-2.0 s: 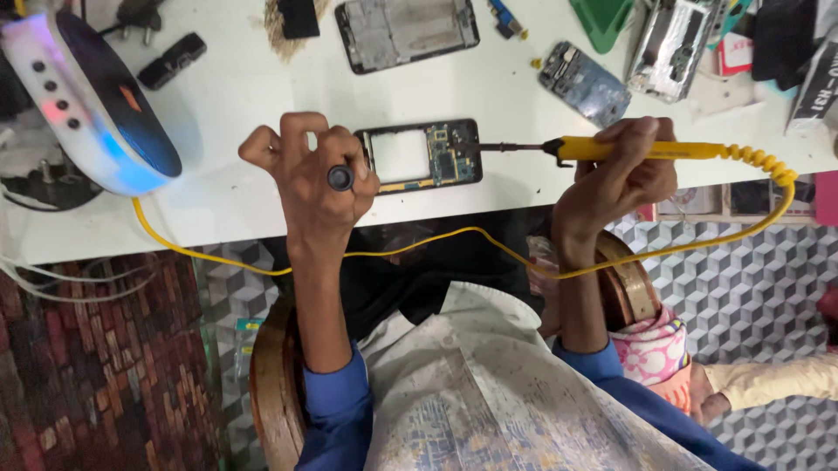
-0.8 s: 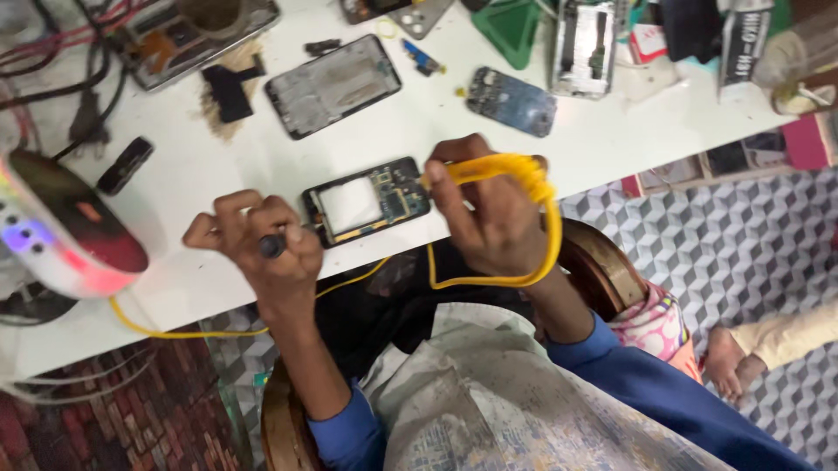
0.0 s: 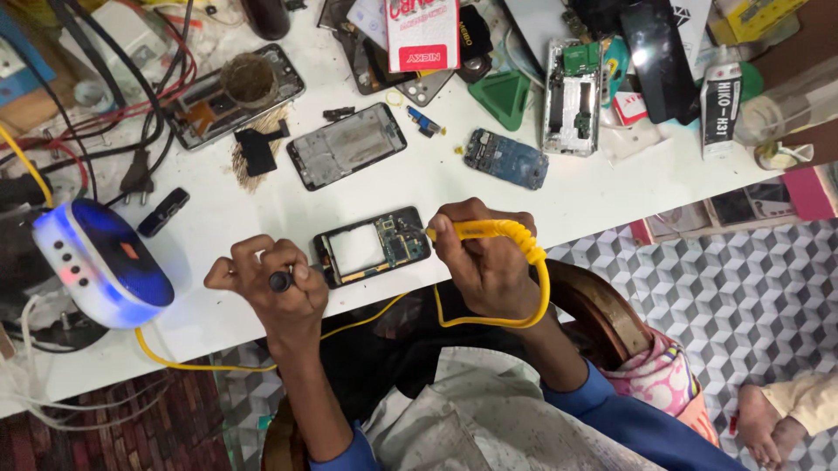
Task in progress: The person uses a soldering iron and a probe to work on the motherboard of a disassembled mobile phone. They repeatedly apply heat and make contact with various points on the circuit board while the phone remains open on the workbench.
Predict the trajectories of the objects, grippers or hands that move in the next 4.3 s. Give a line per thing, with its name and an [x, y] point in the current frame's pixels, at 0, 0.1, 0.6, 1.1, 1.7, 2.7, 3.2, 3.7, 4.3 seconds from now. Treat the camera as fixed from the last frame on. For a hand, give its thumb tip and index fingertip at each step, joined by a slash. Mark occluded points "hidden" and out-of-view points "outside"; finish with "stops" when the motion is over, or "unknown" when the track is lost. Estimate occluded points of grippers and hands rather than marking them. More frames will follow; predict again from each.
yellow soldering iron: [458, 232] [458, 231] [443, 237] [461, 235] [467, 256] [474, 228] [474, 224] [468, 223] [489, 204]
black and green screwdriver probe: [284, 279] [285, 277] [299, 272] [303, 261] [295, 258] [298, 246] [301, 250] [298, 248] [288, 245]
left hand: [302, 259]/[301, 273] [300, 258]/[301, 270] [311, 252]/[309, 264] [320, 246]/[315, 256] [312, 240]/[310, 251] [314, 237]/[310, 247] [316, 240]/[312, 250] [316, 238]/[312, 246] [307, 236]/[304, 244]
right hand: [439, 235]/[431, 212] [440, 243]/[430, 216] [422, 237]/[424, 228] [433, 231]/[433, 229] [452, 232]/[449, 248] [469, 207]/[454, 224] [476, 204]/[463, 214] [471, 203]/[462, 210] [517, 182]/[486, 192]

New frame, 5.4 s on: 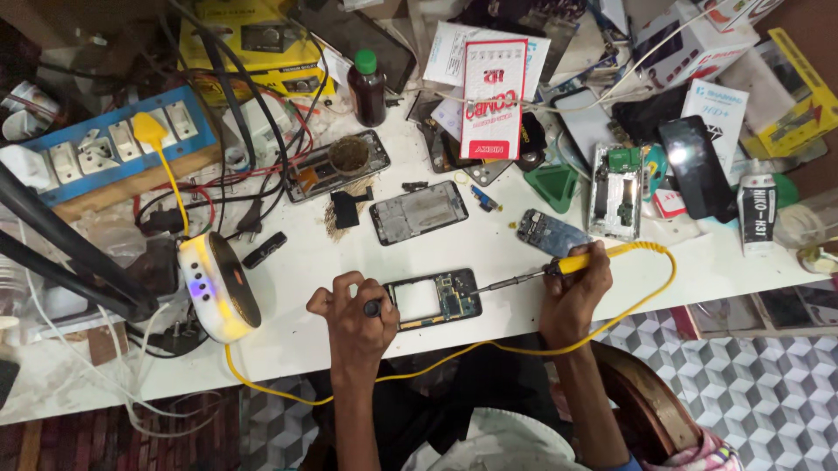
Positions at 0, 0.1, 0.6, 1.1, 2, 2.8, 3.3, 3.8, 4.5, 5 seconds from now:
yellow soldering iron: [572, 264] [573, 264] [567, 273] [565, 268] [551, 274] [550, 271] [546, 274] [547, 274] [556, 284] [524, 283]
right hand: [607, 247]/[582, 258] [606, 247]/[581, 258] [604, 254]/[580, 266] [603, 245]/[576, 258] [588, 252]/[563, 266] [588, 248]/[562, 265] [582, 250]/[558, 265] [584, 253]/[559, 269] [593, 265]/[569, 278] [526, 269]/[519, 281]

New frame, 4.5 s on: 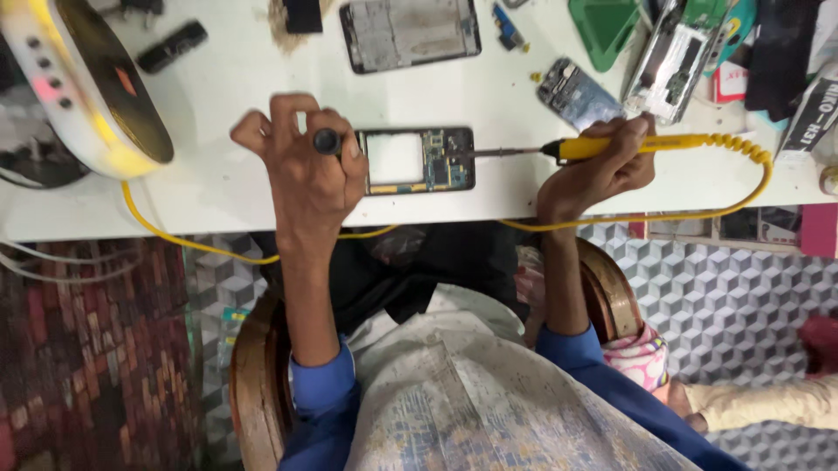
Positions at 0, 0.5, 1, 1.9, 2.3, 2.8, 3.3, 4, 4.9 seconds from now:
yellow soldering iron: [581, 148] [573, 144] [546, 194] outside outside outside [588, 146] [578, 161] [580, 161]
black and green screwdriver probe: [330, 143] [334, 146] [327, 150] [335, 140] [331, 138] [331, 145] [327, 145] [316, 217] [307, 171]
left hand: [354, 133]/[344, 147] [352, 140]/[346, 153] [349, 142]/[343, 158] [352, 131]/[345, 141] [354, 133]/[345, 143] [354, 126]/[343, 145] [355, 131]/[342, 152] [335, 220]/[311, 188] [325, 159]/[324, 174]
right hand: [641, 133]/[599, 143] [587, 123]/[564, 138] [553, 187]/[543, 182] outside outside outside [644, 138]/[619, 138] [631, 157]/[606, 158] [637, 157]/[610, 154]

